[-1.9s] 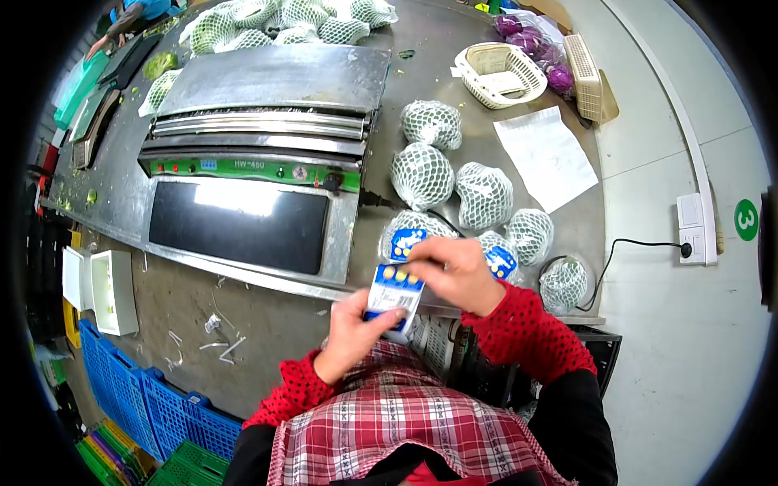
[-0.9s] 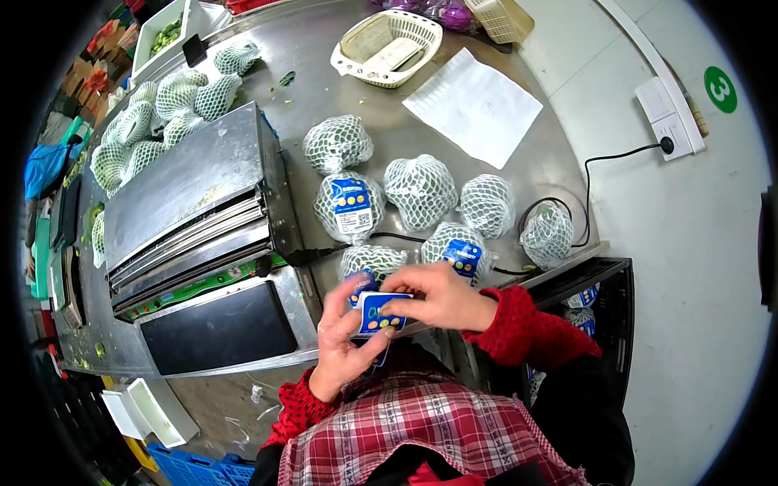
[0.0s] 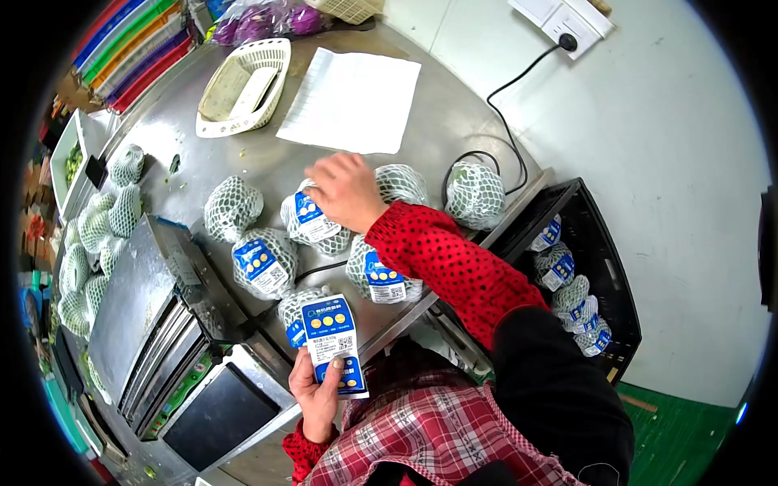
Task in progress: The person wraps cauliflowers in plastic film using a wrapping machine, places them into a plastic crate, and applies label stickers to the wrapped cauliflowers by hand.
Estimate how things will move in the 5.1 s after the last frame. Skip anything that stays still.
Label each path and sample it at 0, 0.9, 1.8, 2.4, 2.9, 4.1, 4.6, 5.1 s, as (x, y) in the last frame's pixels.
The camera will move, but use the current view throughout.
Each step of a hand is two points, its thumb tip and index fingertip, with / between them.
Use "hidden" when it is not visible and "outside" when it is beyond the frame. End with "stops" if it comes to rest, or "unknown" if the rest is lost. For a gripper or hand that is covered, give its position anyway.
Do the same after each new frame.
white label backing strip: (337, 356) (353, 308) (345, 305) (348, 307) (349, 305) (415, 331) (392, 340) (436, 364)
blue and white product label: (314, 215) (314, 216) (313, 202) (317, 204) (319, 195) (321, 206) stops
blue and white product label: (329, 329) hidden (357, 224) (360, 225) (358, 225) (409, 244) (402, 213) (398, 192)
blue and white product label: (344, 377) hidden hidden hidden hidden (414, 322) (385, 309) (445, 358)
left hand: (337, 359)/(333, 352) (342, 261)/(339, 254) (320, 258)/(320, 252) (321, 259)/(322, 251) (320, 258)/(323, 250) (416, 344)/(414, 334) (386, 335)/(384, 329) (424, 351)/(420, 333)
right hand: (310, 205)/(310, 170) (325, 192)/(315, 192) (308, 179)/(315, 174) (316, 186)/(318, 182) (315, 171)/(316, 168) (409, 228)/(406, 214) (372, 196)/(375, 164) (436, 336)/(427, 317)

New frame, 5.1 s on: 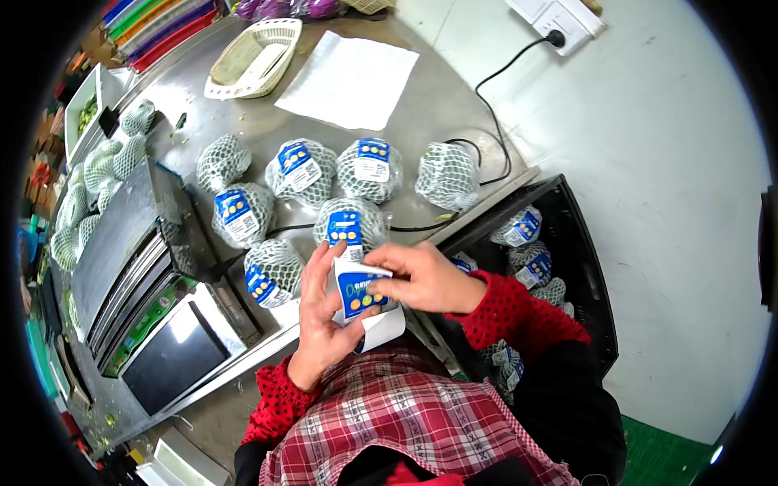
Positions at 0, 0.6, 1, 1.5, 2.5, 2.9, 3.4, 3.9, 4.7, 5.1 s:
white label backing strip: (372, 318) (417, 309) (404, 308) (323, 284) (206, 301) (201, 269) (236, 253) (283, 275) (364, 331) (388, 347)
blue and white product label: (363, 293) (449, 178) (452, 160) stops
blue and white product label: hidden (435, 302) (424, 306) (347, 262) (228, 286) (168, 214) (203, 150) (200, 173) hidden hidden
left hand: (365, 306)/(361, 284) (428, 324)/(423, 323) (410, 326)/(403, 329) (337, 293)/(331, 297) (230, 303)/(222, 300) (226, 279)/(224, 279) (251, 272)/(250, 275) (288, 316)/(286, 306) (358, 347)/(357, 336) (356, 152)/(344, 132)
right hand: (373, 286)/(367, 266) (466, 170)/(463, 165) (453, 157)/(463, 149) (409, 155)/(416, 132) (248, 286)/(231, 277) (169, 197)/(165, 190) (199, 151)/(200, 136) (196, 183)/(190, 160) (417, 364)/(417, 353) (421, 374)/(425, 359)

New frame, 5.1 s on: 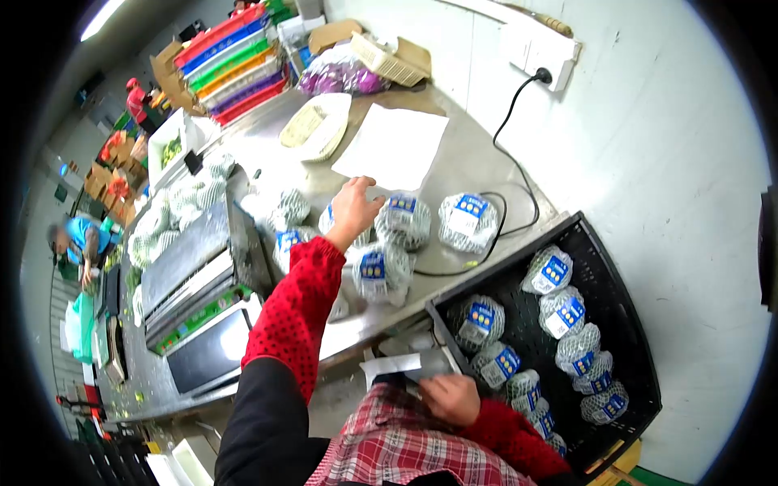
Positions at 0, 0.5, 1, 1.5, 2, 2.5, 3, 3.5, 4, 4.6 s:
white sheet of small green QR stickers: (391, 146) (397, 140) (406, 157) (484, 320) (520, 342) (520, 374) (500, 408) (474, 425) (480, 404) (491, 390)
left hand: (381, 202)/(372, 186) (395, 166)/(397, 165) (356, 91)/(402, 95) (448, 190)/(472, 210) (474, 320)/(480, 309) (474, 348)/(487, 337) (491, 392)/(496, 383) (485, 416)/(483, 404) (493, 391)/(464, 390) (506, 357)/(491, 360)
right hand: (420, 398)/(425, 383) (423, 380)/(428, 370) (497, 299)/(525, 256) (581, 337)/(572, 324) (570, 399)/(596, 373) (558, 434)/(561, 425) (521, 442)/(551, 412) (515, 466)/(538, 436) (512, 417)/(526, 409) (527, 405)/(534, 404)

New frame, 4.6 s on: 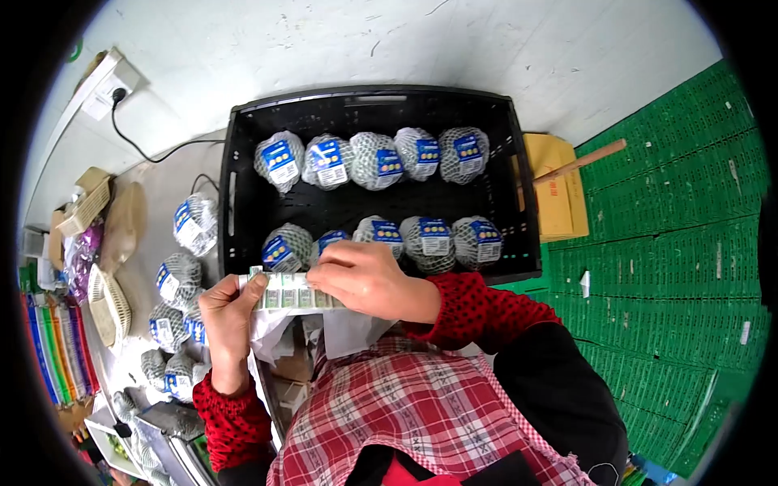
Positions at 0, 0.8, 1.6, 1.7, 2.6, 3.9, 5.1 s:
white sheet of small green QR stickers: (304, 300) (351, 317) (346, 314) (342, 315) (247, 335) (254, 395) (262, 352)
left hand: (258, 280)/(256, 295) (272, 323)/(269, 335) (275, 325)/(270, 344) (272, 329)/(268, 348) (212, 345)/(215, 340) (180, 435)/(201, 443) (207, 385)/(204, 383)
right hand: (321, 280)/(320, 274) (446, 133)/(458, 130) (378, 150)/(385, 135) (373, 147)/(378, 129) (227, 326)/(206, 315) (261, 159)/(276, 146) (318, 229)/(320, 216)

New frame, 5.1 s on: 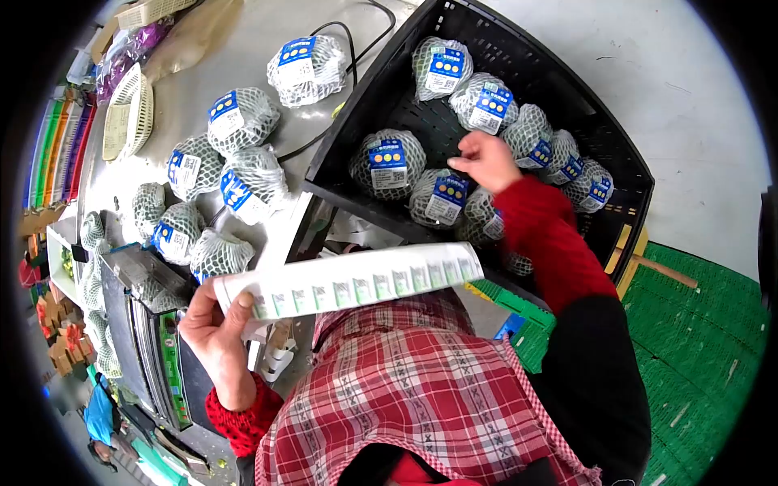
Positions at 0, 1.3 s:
white sheet of small green QR stickers: (350, 282) (391, 290)
left hand: (245, 294)/(237, 286) (272, 279)/(268, 272)
right hand: (455, 166)/(464, 154) (472, 295)/(470, 263)

